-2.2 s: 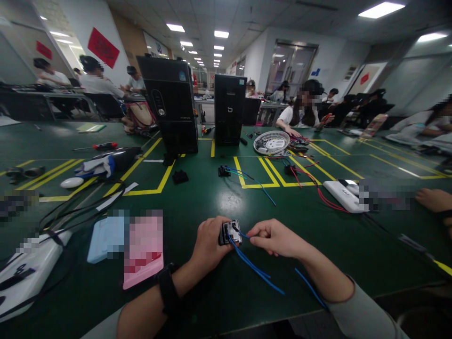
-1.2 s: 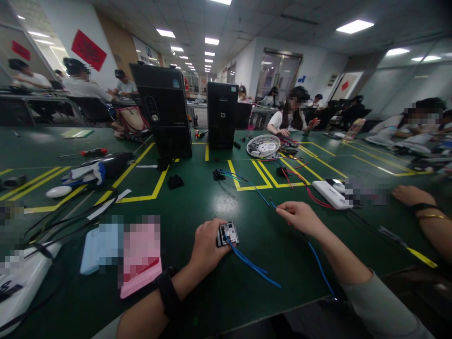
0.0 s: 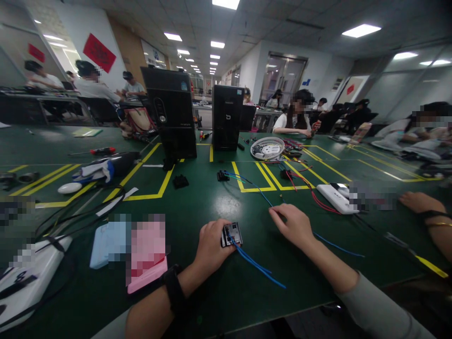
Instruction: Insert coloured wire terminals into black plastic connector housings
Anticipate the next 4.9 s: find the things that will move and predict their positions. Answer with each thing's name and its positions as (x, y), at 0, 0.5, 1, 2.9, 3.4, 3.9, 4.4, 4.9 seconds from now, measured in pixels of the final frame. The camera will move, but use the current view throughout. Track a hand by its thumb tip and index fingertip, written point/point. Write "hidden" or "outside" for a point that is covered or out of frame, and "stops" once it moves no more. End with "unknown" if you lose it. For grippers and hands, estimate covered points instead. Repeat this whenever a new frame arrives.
right hand: (272, 211)/(270, 212) (236, 243)/(237, 251) (234, 253)/(243, 257) unknown

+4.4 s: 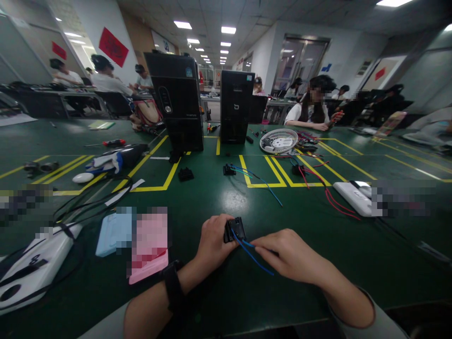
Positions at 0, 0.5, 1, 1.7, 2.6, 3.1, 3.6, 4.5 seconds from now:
right hand: (258, 250)/(253, 255) (254, 257)/(244, 256) (255, 248)/(247, 251) (257, 249)/(250, 251) (258, 248)/(250, 248) (253, 260)/(242, 258) (255, 251)/(246, 247) (253, 254)/(244, 249)

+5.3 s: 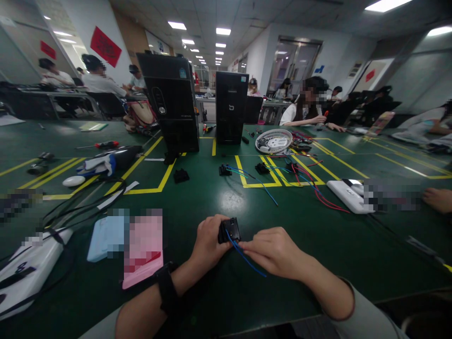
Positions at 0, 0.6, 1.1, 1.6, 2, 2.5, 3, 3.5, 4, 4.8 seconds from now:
right hand: (249, 253)/(240, 248) (252, 247)/(243, 244) (252, 257)/(243, 256) (249, 250)/(240, 244) (254, 252)/(245, 252) (253, 258)/(242, 256) (250, 251)/(240, 247) (254, 246)/(245, 244) (257, 256)/(245, 254) (256, 258)/(244, 257)

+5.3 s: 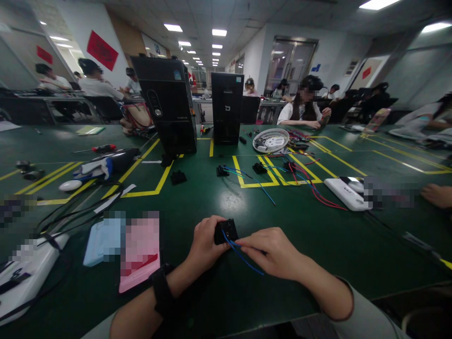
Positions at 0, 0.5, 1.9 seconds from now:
right hand: (245, 250)/(235, 247) (252, 258)/(240, 256) (248, 262)/(240, 259)

